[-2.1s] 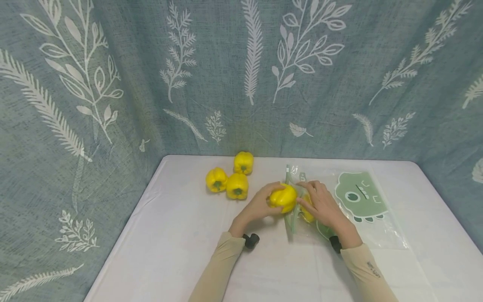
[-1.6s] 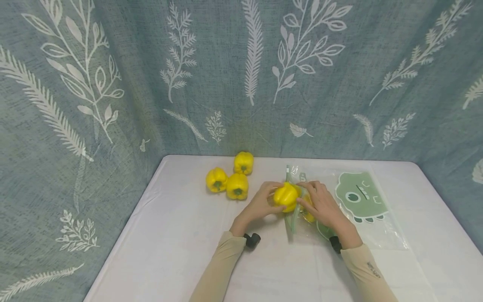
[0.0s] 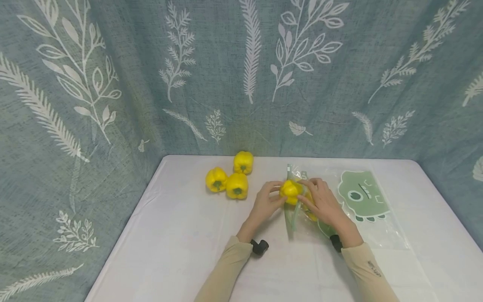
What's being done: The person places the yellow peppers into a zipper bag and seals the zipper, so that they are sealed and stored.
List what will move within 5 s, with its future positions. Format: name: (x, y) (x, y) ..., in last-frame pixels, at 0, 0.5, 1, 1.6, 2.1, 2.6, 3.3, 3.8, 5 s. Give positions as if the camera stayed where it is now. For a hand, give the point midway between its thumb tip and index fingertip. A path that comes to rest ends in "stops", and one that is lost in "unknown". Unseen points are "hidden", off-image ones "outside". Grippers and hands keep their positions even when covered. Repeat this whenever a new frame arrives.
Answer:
yellow bell pepper: (291, 193) (293, 192) (296, 192) (297, 193) (297, 193) (300, 193) (304, 193) stops
left hand: (274, 189) (277, 190) (278, 192) (280, 193) (280, 193) (282, 191) (283, 189) (284, 190) (266, 190)

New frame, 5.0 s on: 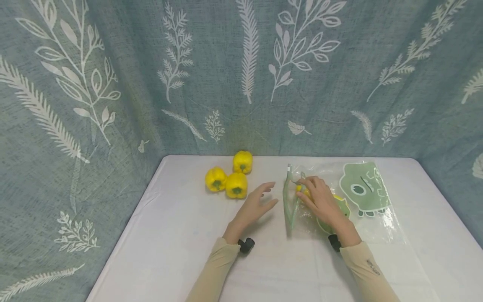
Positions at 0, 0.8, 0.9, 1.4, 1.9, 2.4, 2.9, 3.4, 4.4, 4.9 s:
yellow bell pepper: (236, 186) (236, 186) (236, 186) (237, 186) (237, 185) (237, 185) (237, 185) (241, 187) (265, 197) (277, 202)
left hand: (266, 190) (241, 183) (238, 183) (233, 185) (233, 186) (233, 185) (233, 186) (236, 187) (257, 195) (268, 202)

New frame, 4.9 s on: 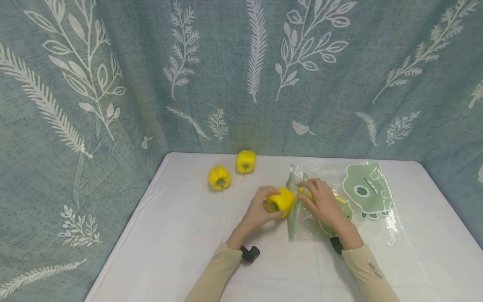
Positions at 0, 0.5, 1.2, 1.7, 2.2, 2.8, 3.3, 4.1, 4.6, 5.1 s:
yellow bell pepper: (281, 202) (285, 204) (287, 207) (288, 206) (292, 207) (295, 209) (297, 209) (305, 214) (309, 216) (311, 218)
left hand: (271, 201) (278, 206) (279, 206) (274, 204) (275, 204) (278, 206) (277, 205) (286, 210) (289, 212) (289, 213)

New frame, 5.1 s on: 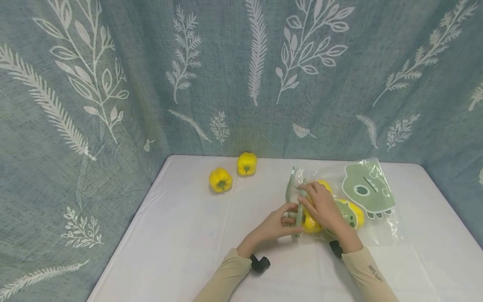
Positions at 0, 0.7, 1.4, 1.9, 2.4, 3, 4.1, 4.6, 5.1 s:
yellow bell pepper: (220, 180) (220, 180) (220, 180) (220, 180) (220, 180) (221, 180) (224, 178) (231, 182) (240, 183)
left hand: (290, 215) (274, 205) (238, 185) (219, 180) (212, 180) (214, 178) (216, 178) (222, 179) (231, 180)

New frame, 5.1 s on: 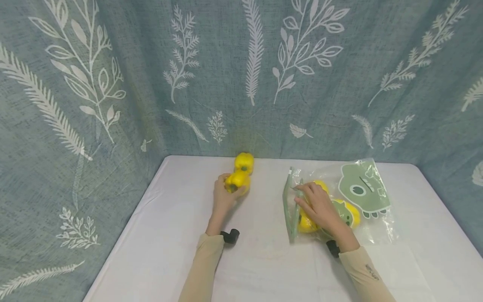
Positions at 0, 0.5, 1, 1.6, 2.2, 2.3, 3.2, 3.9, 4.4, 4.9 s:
yellow bell pepper: (238, 183) (246, 182) (255, 185) (267, 192) (278, 198) (279, 199) (286, 199) (286, 198) stops
left hand: (229, 180) (236, 180) (244, 182) (257, 189) (267, 195) (269, 196) (277, 196) (273, 195) stops

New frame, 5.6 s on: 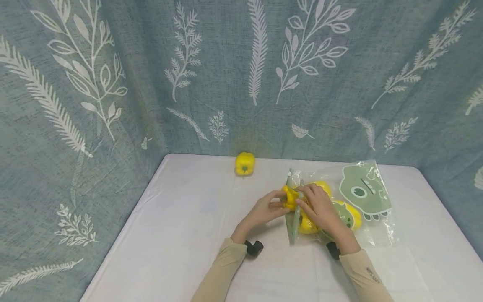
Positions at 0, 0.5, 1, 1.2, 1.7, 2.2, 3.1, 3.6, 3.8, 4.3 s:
left hand: (277, 200) (280, 201) (283, 202) (284, 203) (287, 204) (282, 203) (259, 184) (244, 172) (238, 168) (235, 163)

